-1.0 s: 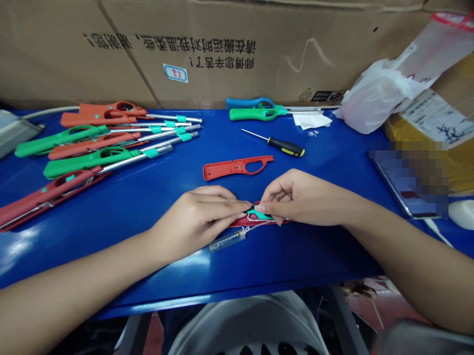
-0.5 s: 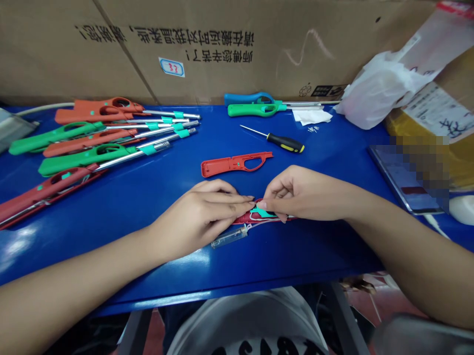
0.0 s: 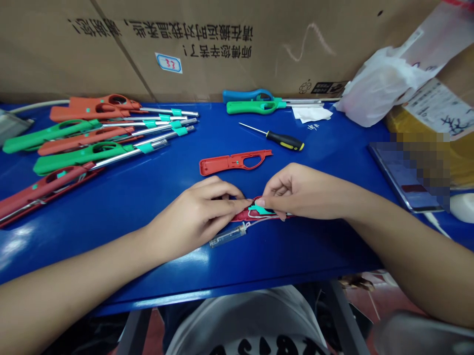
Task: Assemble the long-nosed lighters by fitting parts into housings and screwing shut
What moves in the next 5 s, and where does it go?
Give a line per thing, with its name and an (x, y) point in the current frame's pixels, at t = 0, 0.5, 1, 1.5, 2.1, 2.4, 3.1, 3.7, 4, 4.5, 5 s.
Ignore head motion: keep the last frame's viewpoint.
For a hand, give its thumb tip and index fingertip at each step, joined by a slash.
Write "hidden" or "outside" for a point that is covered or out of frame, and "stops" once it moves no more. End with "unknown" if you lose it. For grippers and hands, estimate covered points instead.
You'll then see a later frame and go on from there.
red lighter body with teal trigger and metal nozzle: (253, 212) (252, 213) (251, 211) (249, 209) (249, 207) (248, 206) (248, 203) stops
clear gas tank with tube: (227, 236) (227, 236) (227, 236) (227, 236) (227, 236) (227, 236) (227, 236) (214, 249) (227, 235) (220, 236) (220, 205)
left hand: (238, 212)/(255, 207) (238, 210)/(256, 208) (236, 215)/(250, 207) (236, 214)/(244, 206) (237, 215)/(245, 208) (229, 215)/(238, 205) (233, 227)/(242, 201) (231, 229)/(240, 198) (235, 236)/(250, 201) (230, 235)/(219, 229) (223, 212)/(224, 205)
right hand: (258, 208)/(278, 220) (264, 209)/(279, 221) (268, 211)/(275, 211) (268, 207)/(271, 213) (259, 207)/(266, 214) (260, 204)/(266, 212) (259, 200)/(264, 209) (284, 207)/(284, 200) (268, 204)/(281, 203) (276, 202)/(287, 204) (280, 201)/(288, 204)

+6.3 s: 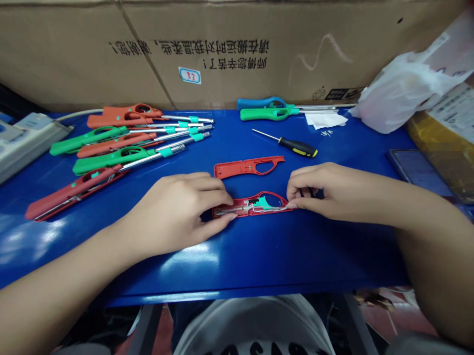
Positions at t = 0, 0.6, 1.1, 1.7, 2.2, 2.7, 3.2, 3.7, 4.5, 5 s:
red lighter body with teal trigger and metal nozzle: (258, 205) (254, 203) (255, 202) (256, 203) (256, 202) (254, 202) (252, 202) stops
clear gas tank with tube: (230, 209) hidden hidden hidden hidden (226, 206) (223, 207) (229, 209) (220, 209) (219, 208)
left hand: (235, 214)/(235, 209) (242, 214)/(249, 209) (243, 214)/(253, 206) (244, 213)/(260, 208) (245, 210)/(262, 209) (240, 208)/(250, 203) (234, 213)/(236, 205) (229, 211)/(244, 210) (234, 213)/(234, 208) (235, 209)/(233, 207)
right hand: (292, 203)/(296, 210) (278, 204)/(279, 209) (276, 205)/(276, 210) (277, 206)/(273, 210) (277, 205)/(273, 209) (276, 204)/(274, 210) (274, 203)/(274, 207) (276, 203)/(274, 207) (276, 204)/(274, 208) (261, 206)/(258, 200)

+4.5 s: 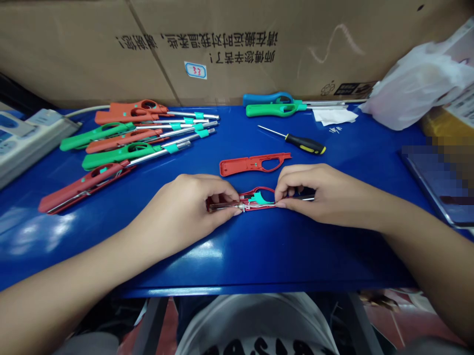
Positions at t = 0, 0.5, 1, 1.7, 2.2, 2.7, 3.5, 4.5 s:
left hand: (239, 209)/(239, 204) (241, 206)/(238, 204) (238, 207)/(239, 204) (238, 208)/(239, 202) (238, 204)/(241, 203) (231, 197)/(233, 197) (244, 206)/(250, 200) (244, 210)/(254, 210)
right hand: (282, 202)/(280, 206) (267, 203)/(265, 197) (253, 209)/(252, 203) (254, 203)/(252, 204) (252, 198)/(259, 194) (271, 185)/(272, 188) (280, 202)/(284, 196) (278, 198)/(285, 197)

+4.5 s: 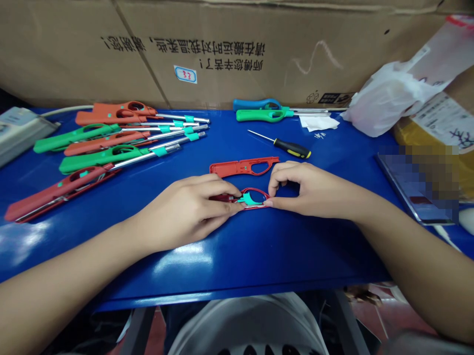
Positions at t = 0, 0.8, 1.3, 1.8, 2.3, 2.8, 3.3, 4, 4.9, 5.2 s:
red housing cover half: (242, 167) (242, 167) (242, 167) (242, 167) (243, 167) (245, 167) (246, 188) (242, 197) stops
left hand: (233, 214)/(243, 213) (233, 214)/(244, 212) (232, 201)/(237, 188) (228, 196)/(232, 193) (223, 173)/(222, 156) (228, 178)/(229, 167) (227, 203)/(239, 182) (230, 209)/(235, 194) (230, 214)/(233, 197) (227, 212)/(230, 197)
right hand: (267, 201)/(274, 200) (269, 201)/(278, 198) (270, 180)/(272, 177) (254, 200)/(254, 191) (271, 165)/(265, 157) (273, 166)/(267, 167) (267, 201)/(255, 166) (261, 206)/(255, 191) (259, 209)/(255, 194) (257, 210)/(256, 193)

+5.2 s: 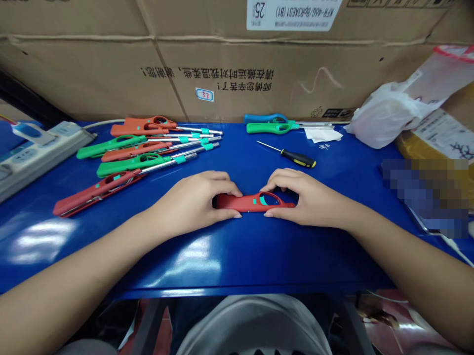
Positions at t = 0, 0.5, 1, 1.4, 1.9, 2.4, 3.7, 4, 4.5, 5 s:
red lighter body with teal trigger and metal nozzle: (255, 207) (256, 207) (255, 204) (257, 202) (260, 198) (260, 200) (259, 187) stops
red housing cover half: (253, 203) (253, 204) (254, 200) (254, 198) (258, 195) (257, 198) (257, 185) stops
left hand: (239, 214)/(241, 201) (236, 215)/(240, 204) (247, 208)/(244, 200) (243, 206)/(246, 196) (242, 204)/(248, 189) (242, 206)/(244, 196) (239, 195)/(244, 187) (236, 194)/(241, 185) (238, 197)/(247, 183) (239, 198)/(246, 186)
right hand: (266, 213)/(265, 198) (271, 214)/(260, 201) (270, 210)/(261, 200) (275, 208)/(264, 197) (279, 202)/(278, 198) (280, 205)/(281, 202) (290, 191)/(291, 189) (292, 190)/(298, 192) (286, 188)/(291, 186) (285, 191)/(293, 192)

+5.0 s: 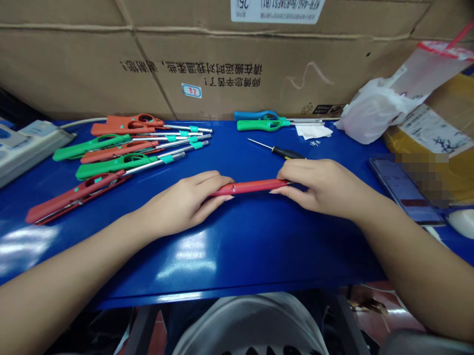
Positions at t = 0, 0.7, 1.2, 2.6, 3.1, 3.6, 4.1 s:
red lighter body with teal trigger and metal nozzle: (248, 187) (243, 191) (243, 190) (245, 196) (244, 197) (244, 191) (249, 187)
red housing cover half: (246, 185) (241, 186) (242, 194) (242, 198) (241, 199) (243, 193) (248, 189)
left hand: (229, 198)/(236, 186) (238, 194)/(238, 195) (235, 182)/(241, 185) (237, 208)/(250, 197) (237, 207)/(248, 199) (238, 206)/(243, 188) (237, 206)/(241, 187)
right hand: (275, 189)/(283, 190) (270, 193)/(268, 183) (274, 190)/(262, 179) (274, 201)/(266, 193) (274, 200)/(272, 196) (277, 191)/(271, 189) (281, 185)/(272, 184)

